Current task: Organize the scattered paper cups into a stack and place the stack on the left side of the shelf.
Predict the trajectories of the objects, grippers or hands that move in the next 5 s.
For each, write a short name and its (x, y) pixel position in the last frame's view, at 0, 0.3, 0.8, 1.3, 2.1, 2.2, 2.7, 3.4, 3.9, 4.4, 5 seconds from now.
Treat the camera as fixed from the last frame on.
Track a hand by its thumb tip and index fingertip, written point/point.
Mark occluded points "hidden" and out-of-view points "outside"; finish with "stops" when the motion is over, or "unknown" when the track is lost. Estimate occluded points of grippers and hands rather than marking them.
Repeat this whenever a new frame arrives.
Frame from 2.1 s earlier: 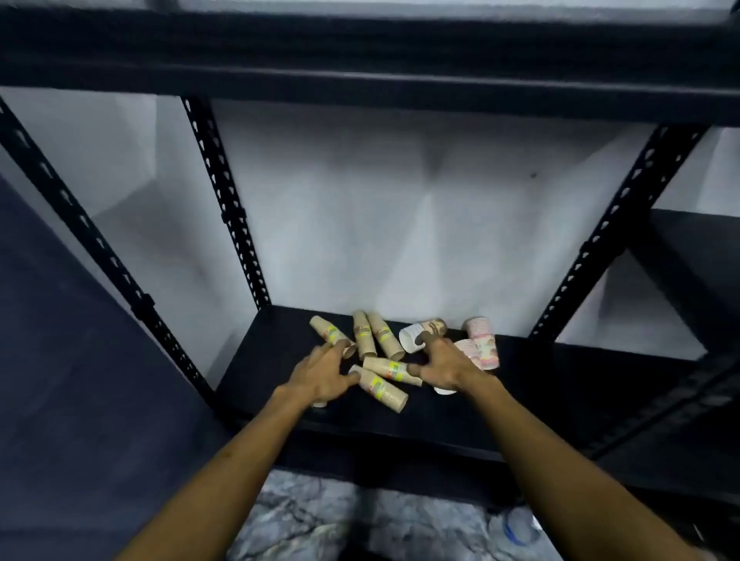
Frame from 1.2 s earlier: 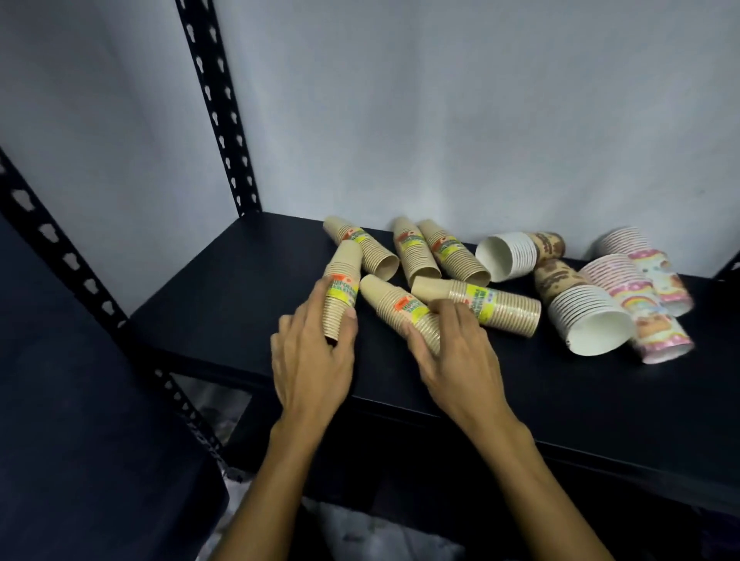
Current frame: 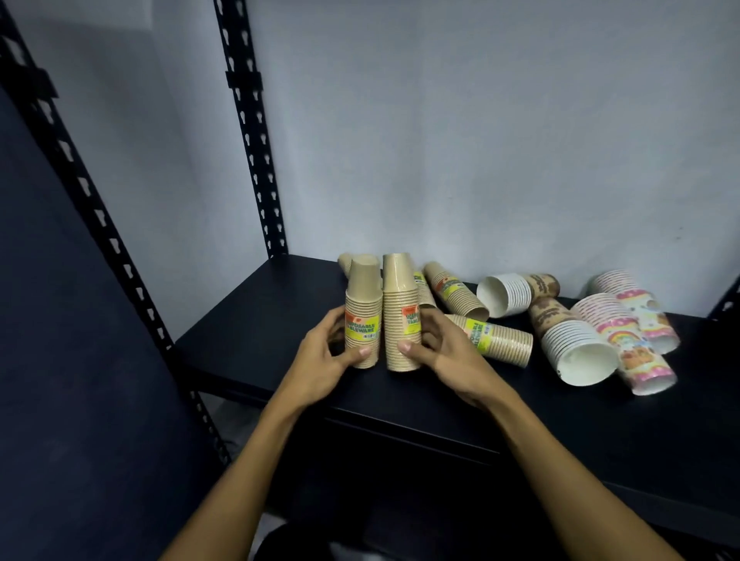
tan paper cup stack: (363, 312) (358, 310) (358, 310) (358, 312) (268, 319) (247, 315) (223, 289) stops
tan paper cup stack: (401, 312) (395, 309) (393, 315) (395, 315) (303, 317) (281, 310) (254, 280) stops
tan paper cup stack: (347, 265) (347, 265) (347, 265) (347, 265) (347, 265) (347, 265) (347, 265) (347, 265) (347, 265) (347, 265) (363, 286)
tan paper cup stack: (486, 339) (486, 339) (486, 339) (486, 339) (486, 339) (486, 339) (486, 339) (486, 339) (486, 339) (459, 334) (462, 326)
left hand: (371, 350)/(360, 309) (366, 349)/(354, 308) (368, 352)/(350, 314) (368, 354)/(352, 316) (286, 360)/(266, 327) (266, 354)/(247, 323) (238, 323)/(219, 306) (241, 332)/(194, 311) (297, 384)/(268, 354) (376, 318)/(326, 306) (369, 296)/(348, 284)
right hand: (400, 348)/(405, 317) (389, 348)/(402, 304) (380, 354)/(395, 309) (380, 356)/(396, 309) (299, 355)/(312, 309) (280, 348)/(295, 311) (255, 316)/(270, 296) (265, 332)/(292, 295) (333, 377)/(343, 349) (456, 359)/(467, 324) (463, 341)/(480, 313)

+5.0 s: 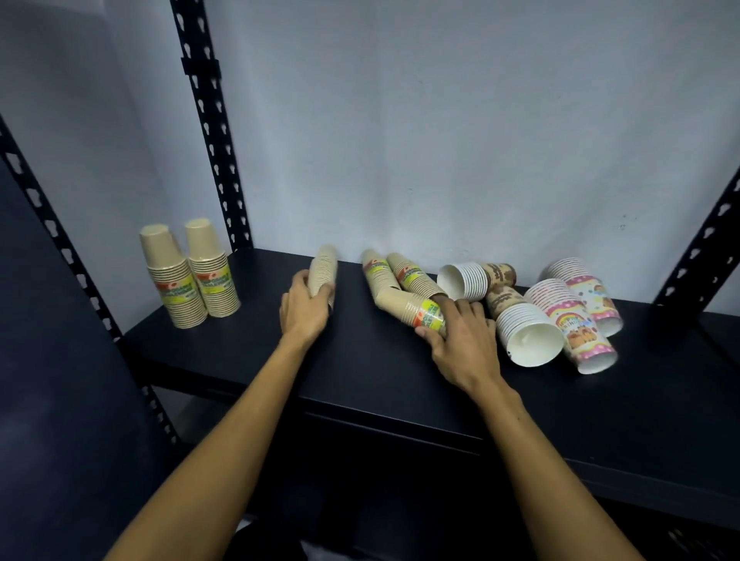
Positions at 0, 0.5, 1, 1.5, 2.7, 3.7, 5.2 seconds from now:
tan paper cup stack: (323, 275) (357, 290) (362, 293) (358, 294) (359, 296) (180, 296) (181, 289)
tan paper cup stack: (421, 313) (425, 290) (421, 295) (418, 295) (397, 299) (219, 287) (225, 277)
left hand: (329, 285)/(308, 274) (364, 328)/(344, 283) (377, 336)/(355, 292) (375, 341)/(362, 304) (373, 343)/(352, 304) (210, 333)/(173, 321) (321, 370)/(284, 340)
right hand: (419, 326)/(437, 299) (415, 300)/(429, 291) (398, 332)/(423, 295) (401, 339)/(413, 302) (380, 346)/(394, 305) (220, 325)/(238, 299) (390, 365)/(395, 339)

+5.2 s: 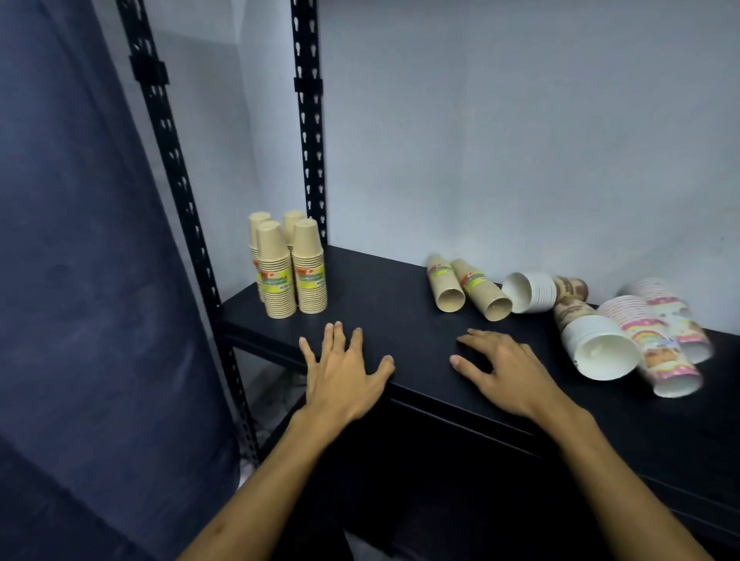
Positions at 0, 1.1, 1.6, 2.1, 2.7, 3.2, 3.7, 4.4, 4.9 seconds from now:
tan paper cup stack: (444, 283) (452, 266) (457, 270) (457, 269) (457, 269) (422, 281) (302, 293) (287, 278) (287, 277)
tan paper cup stack: (481, 289) (482, 283) (491, 272) (490, 271) (489, 271) (456, 281) (337, 289) (319, 273) (319, 272)
left hand: (387, 353)/(354, 323) (468, 281)/(451, 274) (454, 307)/(452, 272) (467, 310)/(451, 277) (464, 310)/(451, 281) (433, 323)/(416, 292) (320, 338)/(302, 306) (305, 318)/(270, 295) (305, 318)/(262, 299)
right hand: (452, 358)/(457, 336) (479, 289)/(495, 286) (475, 308)/(490, 280) (468, 307)/(485, 277) (471, 306)/(489, 276) (439, 318)/(452, 290) (327, 332)/(340, 302) (308, 310)/(322, 286) (313, 316)/(330, 289)

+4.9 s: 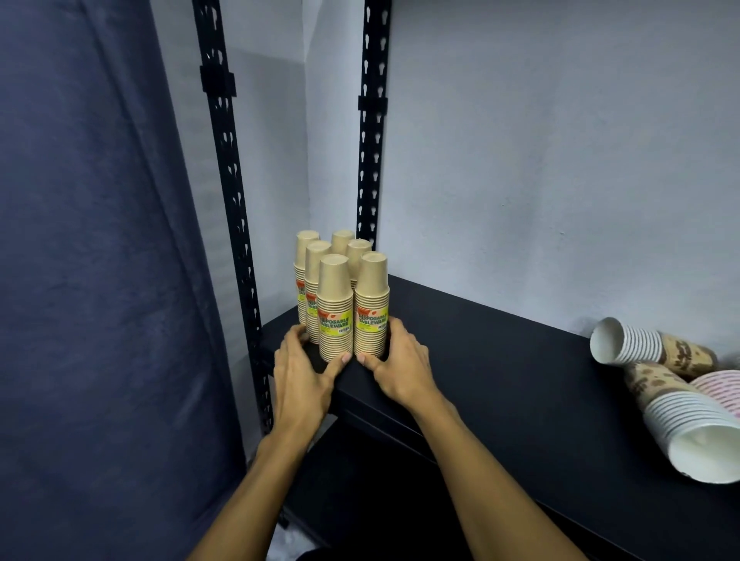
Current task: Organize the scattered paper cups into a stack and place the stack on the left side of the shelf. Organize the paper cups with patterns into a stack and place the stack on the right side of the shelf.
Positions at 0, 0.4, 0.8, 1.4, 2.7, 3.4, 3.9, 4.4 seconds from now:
brown patterned cup stack: (686, 421) (686, 421) (686, 421) (686, 421) (703, 431) outside (738, 402) outside
pink patterned cup stack: (719, 392) (719, 392) (719, 392) (719, 392) outside outside outside outside
left hand: (350, 355)/(304, 327) (351, 366)/(303, 341) (395, 402)/(346, 368) (604, 467)/(567, 409) (739, 390)/(645, 350) outside (732, 436)/(707, 371) outside/(715, 372)
right hand: (358, 353)/(379, 323) (384, 374)/(403, 348) (436, 404)/(454, 370) (667, 527)/(666, 479) outside outside outside outside

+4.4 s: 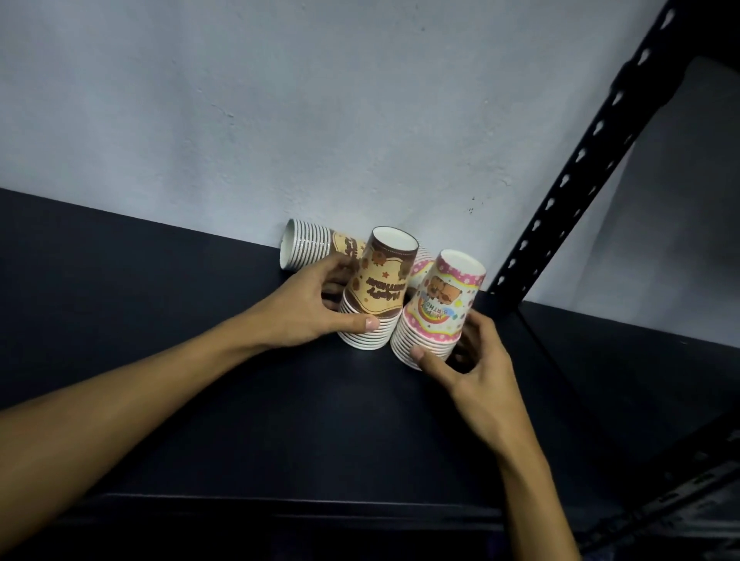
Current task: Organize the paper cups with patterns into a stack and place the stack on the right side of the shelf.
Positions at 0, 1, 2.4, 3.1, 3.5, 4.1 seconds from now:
brown patterned cup stack: (378, 288) (424, 327) (524, 323) stops
pink patterned cup stack: (438, 310) (486, 349) (587, 351) stops
brown patterned cup stack: (323, 248) (323, 248) (323, 248) (323, 248) (338, 255) (331, 235)
pink patterned cup stack: (421, 270) (421, 270) (421, 270) (421, 270) (421, 270) (405, 278)
left hand: (375, 325)/(365, 264) (417, 372)/(408, 307) (519, 368)/(497, 305) (442, 426)/(428, 368) (348, 287)/(342, 240) (330, 248)/(312, 205)
right hand: (415, 357)/(448, 308) (459, 387)/(487, 348) (529, 391)/(611, 380) (492, 423)/(497, 399) (399, 361)/(425, 319) (400, 309)/(425, 272)

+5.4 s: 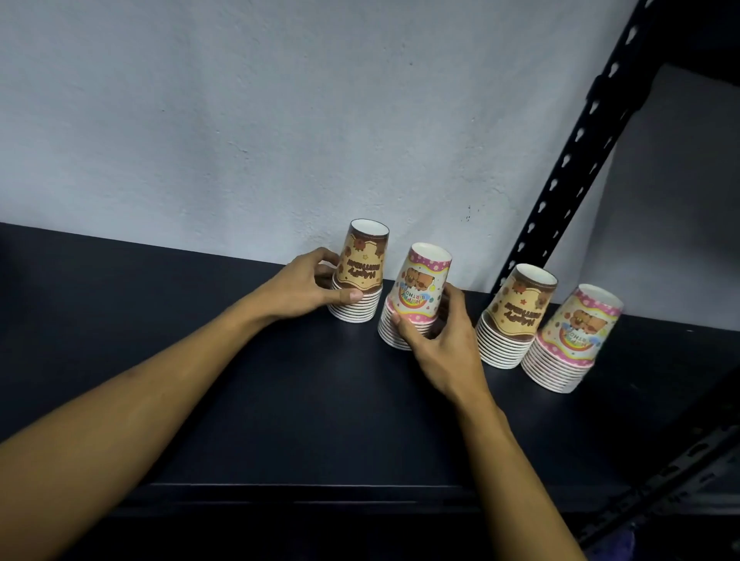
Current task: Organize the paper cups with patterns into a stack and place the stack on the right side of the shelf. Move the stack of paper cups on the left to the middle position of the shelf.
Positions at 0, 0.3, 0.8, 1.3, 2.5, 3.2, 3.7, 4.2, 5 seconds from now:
brown patterned cup stack: (360, 271) (360, 271) (362, 275) (370, 309) (517, 347) (518, 348) (518, 348) (518, 348) hidden
pink patterned cup stack: (415, 295) (414, 294) (412, 293) (430, 325) (584, 374) (580, 372) (580, 372) (580, 372) hidden
left hand: (361, 300)/(345, 267) (367, 309)/(350, 271) (358, 313)/(357, 277) (373, 355)/(363, 303) (518, 393)/(483, 338) (490, 411)/(451, 342) (411, 524)/(403, 431) (82, 529)/(123, 423) outside
right hand: (392, 316)/(429, 282) (392, 317)/(428, 281) (397, 318)/(424, 288) (413, 357)/(442, 318) (552, 394)/(612, 378) (536, 418)/(631, 405) (483, 477)/(530, 445) (190, 476)/(243, 415) outside

